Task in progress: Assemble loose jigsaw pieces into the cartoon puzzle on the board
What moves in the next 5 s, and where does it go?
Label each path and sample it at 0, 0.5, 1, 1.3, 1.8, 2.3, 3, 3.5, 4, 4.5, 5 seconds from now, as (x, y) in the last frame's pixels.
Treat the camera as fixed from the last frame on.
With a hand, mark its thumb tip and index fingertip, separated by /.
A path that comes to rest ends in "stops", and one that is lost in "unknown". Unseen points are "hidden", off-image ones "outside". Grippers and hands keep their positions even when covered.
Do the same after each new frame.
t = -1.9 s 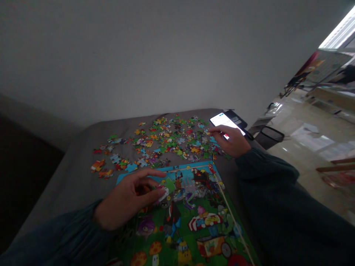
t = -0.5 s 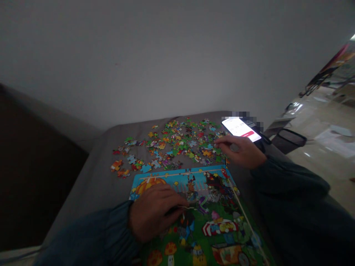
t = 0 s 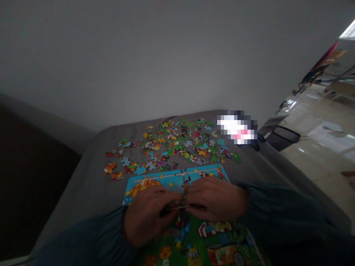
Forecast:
green and white jigsaw piece: (179, 208) (180, 208) (180, 207) (180, 207) (181, 205) (182, 207) (183, 207) (181, 205) (175, 196) (175, 191) (178, 194)
left hand: (174, 210)/(182, 205) (174, 210)/(180, 206) (176, 210)/(181, 209) (176, 210)/(181, 208) (179, 206)/(183, 203) (181, 211)/(183, 209) (180, 213)/(181, 205) (180, 210)/(182, 206) (175, 198)/(179, 196) (170, 194)/(176, 190) (171, 196)/(178, 195)
right hand: (188, 211)/(190, 209) (190, 209)/(193, 208) (191, 208)/(194, 207) (192, 208)/(195, 207) (190, 206)/(194, 206) (191, 207)/(195, 210) (193, 207)/(195, 212) (190, 208)/(191, 211) (184, 185)/(182, 185) (192, 167)/(188, 165) (202, 154)/(198, 148)

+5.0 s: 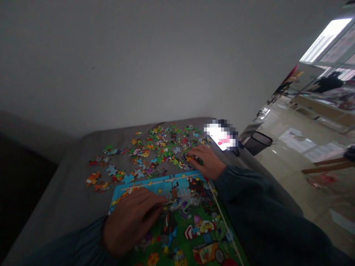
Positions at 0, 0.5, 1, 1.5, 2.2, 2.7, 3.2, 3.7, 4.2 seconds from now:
right hand: (191, 162)/(186, 155) (180, 157)/(176, 148) (184, 159)/(181, 149) (179, 167)/(177, 153) (227, 137)/(230, 150) (227, 136)/(230, 150) (227, 136)/(226, 149) stops

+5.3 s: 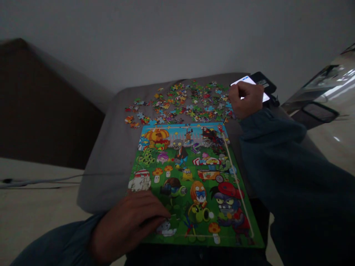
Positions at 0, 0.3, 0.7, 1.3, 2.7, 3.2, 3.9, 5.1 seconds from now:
green and white jigsaw piece: (172, 221) (171, 229) (169, 230) hidden hidden hidden hidden hidden
purple and green jigsaw piece: hidden hidden hidden hidden hidden hidden (172, 121) (167, 116)
green jigsaw piece with purple edge: hidden hidden hidden hidden hidden hidden (181, 124) (177, 117)
left hand: (164, 217)/(171, 219) (171, 223)/(177, 224) (165, 188)/(177, 183) (158, 87)/(164, 85) (166, 121)/(171, 120) (162, 120)/(164, 119) (178, 121)/(176, 123) (174, 116)/(172, 115)
right hand: (231, 86)/(235, 101) (229, 86)/(235, 101) (230, 87)/(236, 101) (226, 90)/(230, 102) (227, 90)/(224, 83) (225, 87)/(221, 84) (184, 127)/(175, 125) (184, 103)/(187, 107)

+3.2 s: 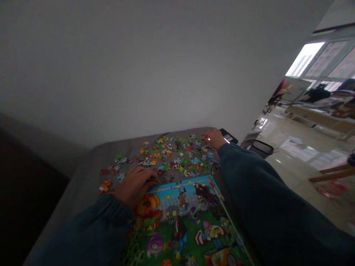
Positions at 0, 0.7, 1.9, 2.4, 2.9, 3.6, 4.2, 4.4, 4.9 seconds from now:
purple and green jigsaw piece: hidden (171, 189) (165, 183) (153, 177) (158, 180) (173, 189) (174, 187) (168, 181) (175, 185)
green jigsaw piece with purple edge: hidden (180, 191) (176, 184) (163, 180) (168, 184) (180, 187) (181, 189) (175, 184) (180, 188)
dark green jigsaw piece: hidden hidden hidden (167, 141) (172, 160) (186, 174) (183, 177) (182, 182) (184, 192)
left hand: (154, 181)/(156, 180) (179, 190)/(173, 187) (174, 184)/(168, 180) (161, 177)/(154, 170) (167, 181)/(161, 173) (182, 191)/(178, 188) (181, 188)/(178, 197) (172, 181)/(172, 189) (179, 186)/(177, 198)
right hand: (206, 141)/(202, 138) (185, 194)/(175, 193) (179, 164)/(182, 167) (164, 142)/(168, 140) (171, 159)/(176, 155) (181, 181)/(182, 176) (180, 186)/(178, 182) (179, 188)/(179, 190) (177, 205)/(178, 198)

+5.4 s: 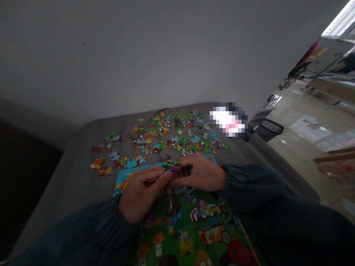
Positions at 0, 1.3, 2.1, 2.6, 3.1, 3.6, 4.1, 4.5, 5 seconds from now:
purple and green jigsaw piece: (172, 169) (169, 171) (170, 171) (168, 175) (167, 169) (156, 160) stops
green jigsaw piece with purple edge: (178, 171) (177, 174) (179, 176) (177, 174) (176, 174) (166, 164) stops
dark green jigsaw piece: (185, 171) (183, 171) (183, 174) (182, 174) (181, 174) (181, 169) (181, 165) (183, 164) (180, 158)
left hand: (172, 173)/(170, 190) (170, 177)/(172, 178) (172, 176)/(171, 176) (173, 177)/(172, 177) (168, 174)/(170, 173) (160, 166)/(162, 167) (160, 165)/(159, 173) (160, 166)/(158, 174) (161, 168)/(159, 176)
right hand: (169, 187)/(178, 182) (173, 184)/(180, 181) (174, 182)/(179, 182) (176, 180)/(177, 180) (171, 181)/(175, 177) (183, 154)/(172, 155) (184, 153)/(182, 151) (182, 166)/(182, 162) (182, 158)/(177, 160)

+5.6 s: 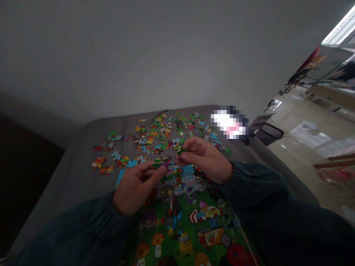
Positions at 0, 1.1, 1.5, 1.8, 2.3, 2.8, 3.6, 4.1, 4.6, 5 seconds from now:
purple and green jigsaw piece: (163, 163) (165, 165) (165, 166) (166, 169) (164, 176) (163, 170) (155, 208) (147, 205) (148, 208) (146, 205)
green jigsaw piece with purple edge: (171, 168) (173, 171) (172, 170) (173, 172) (172, 178) (171, 174) (163, 212) hidden hidden hidden
dark green jigsaw piece: (181, 153) (177, 160) (178, 163) (180, 165) (176, 172) (174, 167) (168, 206) hidden hidden hidden
left hand: (168, 169)/(163, 177) (169, 172)/(166, 175) (168, 172)/(167, 172) (170, 174)/(170, 173) (170, 177)/(170, 173) (168, 174)/(168, 171) (161, 220)/(163, 212) (154, 218)/(160, 205) (159, 196)/(161, 197) (152, 184)/(150, 188)
right hand: (181, 156)/(183, 150) (174, 167)/(180, 164) (173, 175)/(174, 164) (174, 173)/(170, 165) (174, 178)/(162, 164) (175, 176)/(168, 164) (166, 222)/(153, 195) (164, 236)/(154, 226) (166, 237)/(157, 226) (166, 235)/(157, 223)

